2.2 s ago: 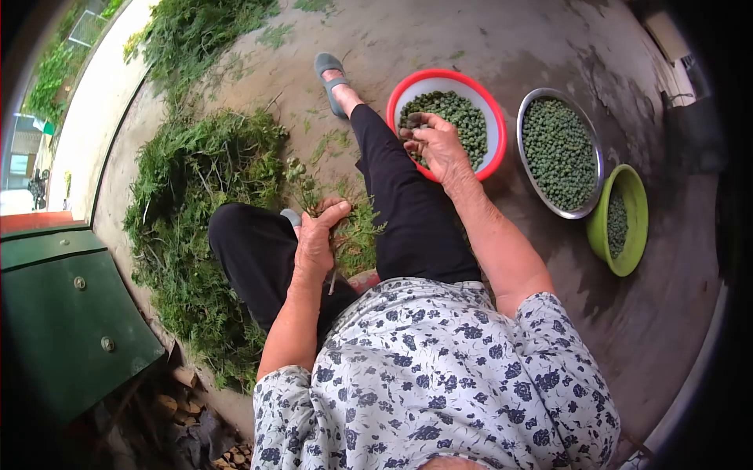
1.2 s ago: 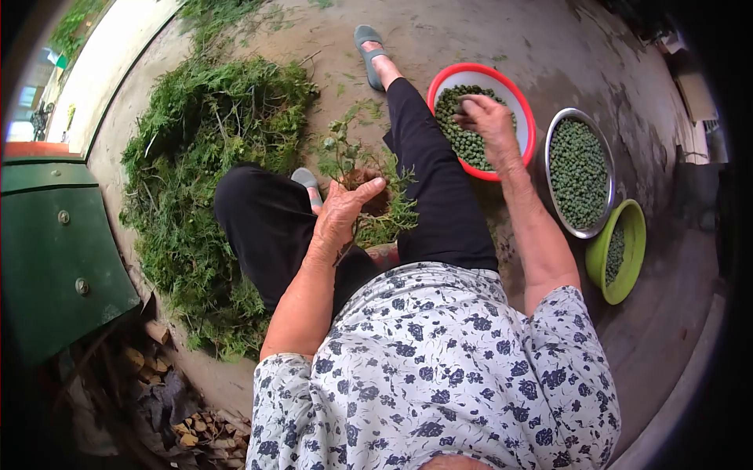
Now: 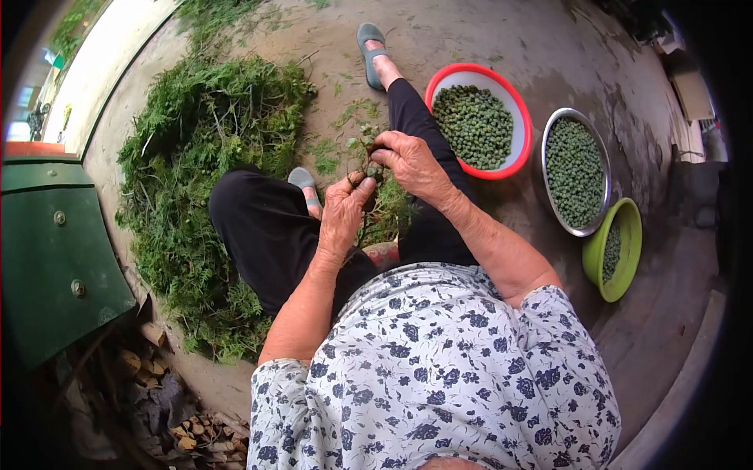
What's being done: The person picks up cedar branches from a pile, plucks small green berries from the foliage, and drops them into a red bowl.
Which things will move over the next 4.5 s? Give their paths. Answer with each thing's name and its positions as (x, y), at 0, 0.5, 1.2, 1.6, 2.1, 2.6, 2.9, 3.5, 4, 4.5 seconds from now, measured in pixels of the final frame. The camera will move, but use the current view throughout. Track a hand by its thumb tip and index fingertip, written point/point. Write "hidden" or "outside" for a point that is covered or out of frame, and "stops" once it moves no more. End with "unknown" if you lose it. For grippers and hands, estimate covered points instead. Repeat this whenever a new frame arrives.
cedar branch with green berries: (374, 182) (373, 191) (381, 192) (373, 189) (375, 195) (386, 192) (391, 192) (388, 189) (382, 184) (382, 197)
left hand: (370, 180)/(374, 186) (360, 181)/(360, 185) (370, 184)/(375, 195) (360, 177)/(367, 185) (362, 180)/(369, 180) (375, 183)/(381, 174) (382, 187)/(390, 180) (380, 181)/(379, 157) (376, 153)/(381, 151) (377, 164)/(384, 171)
right hand: (376, 158)/(375, 152) (408, 125)/(405, 126) (397, 132)/(393, 142) (381, 159)/(379, 157) (417, 132)/(413, 132) (506, 104)/(511, 95) (419, 135)/(412, 104) (388, 152)/(384, 132) (389, 155)/(379, 124) (360, 170)/(375, 140)

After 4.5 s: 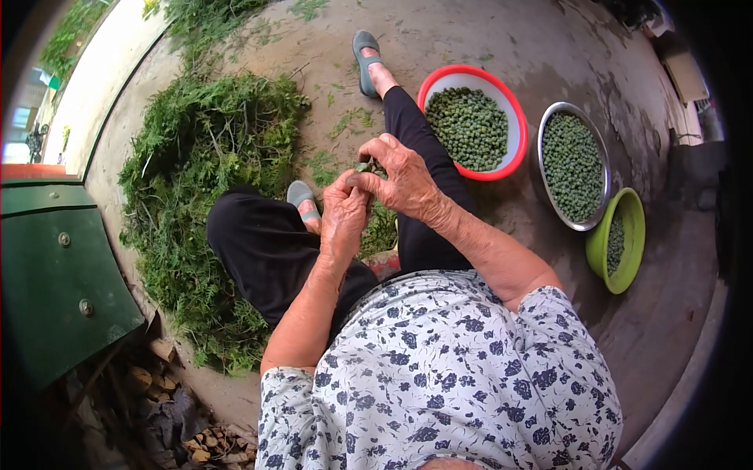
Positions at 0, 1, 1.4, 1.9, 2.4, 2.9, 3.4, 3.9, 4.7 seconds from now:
cedar branch with green berries: (374, 209) (359, 218) (357, 208) (351, 185) (312, 146) hidden hidden hidden hidden
left hand: (368, 177)/(375, 183) (328, 172)/(342, 176) (303, 157)/(320, 157) (264, 148)/(281, 143) (221, 127)/(239, 120) (179, 132)/(176, 129) (191, 136)/(193, 130) (149, 233)/(152, 223) (292, 285)/(284, 282)
right hand: (351, 185)/(364, 153) (469, 106)/(467, 108) (530, 103)/(514, 108) (539, 108)/(529, 118) (348, 191)/(341, 200) (359, 141)/(368, 142) outside (370, 184)/(361, 179) (390, 167)/(375, 179)

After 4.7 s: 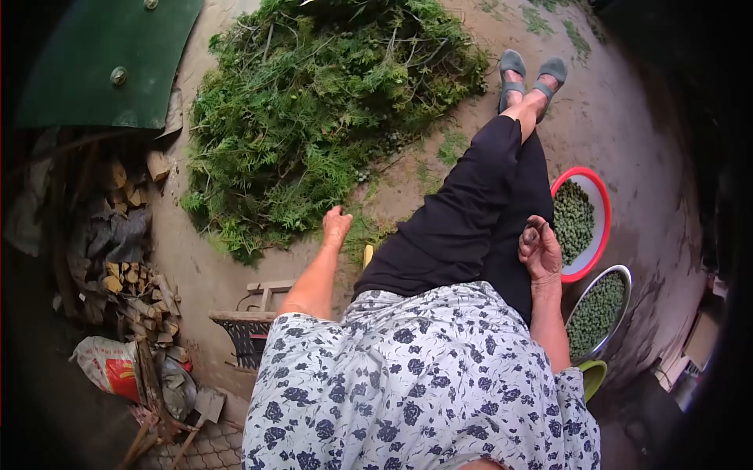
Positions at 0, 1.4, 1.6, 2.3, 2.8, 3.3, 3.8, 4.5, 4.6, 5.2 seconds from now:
leafy cedar branch with green berries: hidden (388, 99) (418, 98) (483, 162) (498, 159) (494, 196) (518, 227) (539, 238) (539, 237) (532, 241)
left hand: (350, 216)/(341, 206) (384, 133)/(385, 131) (403, 139)/(410, 131) (464, 199)/(465, 181) (495, 177)/(482, 153) (476, 170)/(477, 164) (528, 212)/(529, 210) (542, 220)/(540, 220) (542, 219)/(537, 219) (541, 230)/(536, 229)
right hand: (549, 225)/(531, 220) (520, 196)/(509, 196) (478, 185)/(467, 176) (493, 184)/(494, 163) (478, 210)/(482, 191) (534, 215)/(543, 203) (545, 202)/(551, 194) (580, 206)/(580, 202) (588, 210)/(588, 205) (556, 215)/(552, 211)

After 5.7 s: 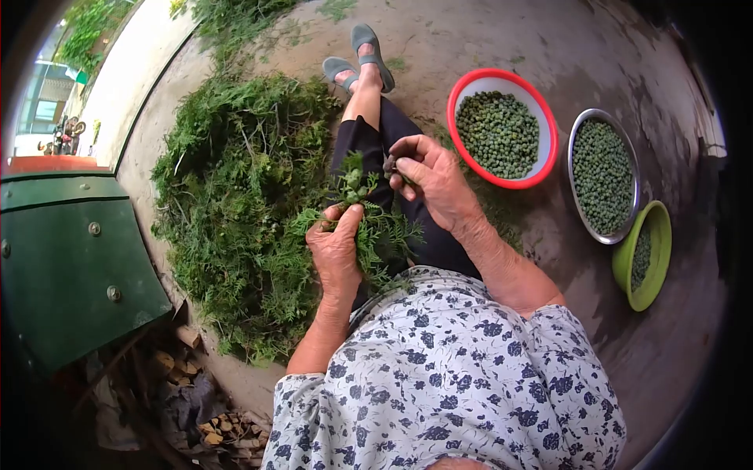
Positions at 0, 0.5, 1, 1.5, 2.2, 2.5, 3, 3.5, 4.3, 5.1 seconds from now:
leafy cedar branch with green berries: (365, 219) (361, 222) (357, 215) (363, 213) (363, 219) (357, 213) (360, 217) (374, 198) stops
left hand: (355, 208)/(354, 207) (364, 212)/(365, 214) (359, 208)/(363, 203) (366, 210)/(370, 205) (366, 213)/(369, 215) (356, 203)/(357, 188) (346, 200)/(352, 194) (369, 192)/(371, 184) (364, 200)/(360, 195) (363, 198)/(361, 190)
right hand: (401, 157)/(396, 161) (366, 207)/(359, 190) (367, 187)/(367, 186) (369, 194)/(366, 189) (371, 205)/(372, 194) (438, 144)/(437, 139) (536, 116)/(541, 108) (394, 176)/(404, 156) (377, 186)/(381, 189) (376, 186)/(369, 183)

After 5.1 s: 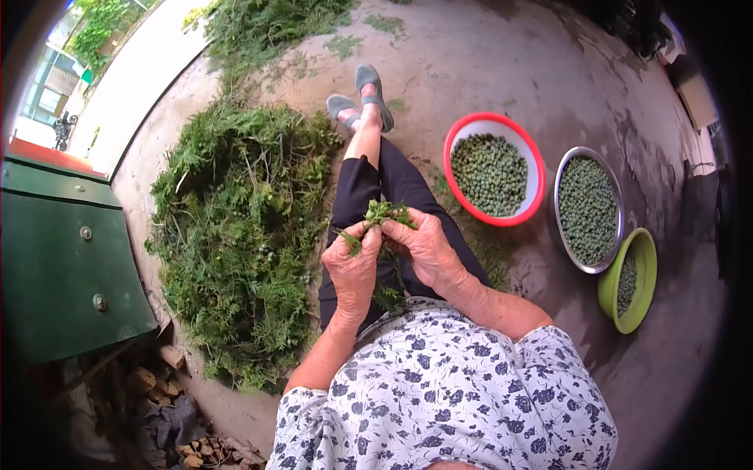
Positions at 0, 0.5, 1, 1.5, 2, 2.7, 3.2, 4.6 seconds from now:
leafy cedar branch with green berries: (381, 233) (381, 236) (384, 241) (384, 241) (384, 248) (390, 258) (397, 258) (404, 254)
left hand: (374, 229)/(372, 222) (375, 226)/(376, 223) (380, 231)/(381, 227) (377, 232)/(376, 227) (376, 236)/(374, 232) (389, 243)/(388, 245) (389, 251)/(385, 252) (402, 232)/(399, 230)
right hand: (388, 219)/(381, 216) (394, 222)/(385, 216) (397, 230)/(387, 220) (405, 227)/(391, 214) (420, 206)/(401, 203) (396, 249)/(392, 228) (416, 252)/(411, 245) (487, 189)/(478, 182)

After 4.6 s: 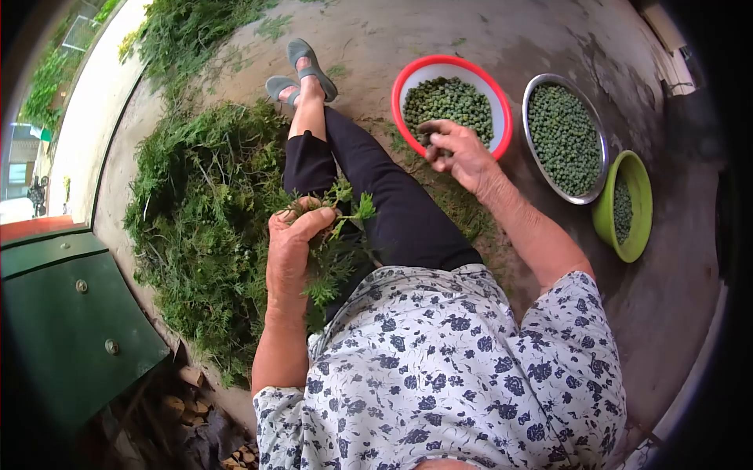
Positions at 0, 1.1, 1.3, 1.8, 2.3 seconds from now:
leafy cedar branch with green berries: (337, 233) (361, 223) (366, 226) (294, 242) (311, 233)
left hand: (328, 209)/(324, 208) (360, 206)/(362, 205) (375, 221)/(375, 215) (214, 197)/(234, 181) (240, 186)/(260, 173)
right hand: (432, 135)/(420, 130) (369, 201)/(360, 188) (386, 209)/(376, 198) (483, 106)/(477, 92) (343, 210)/(336, 208)

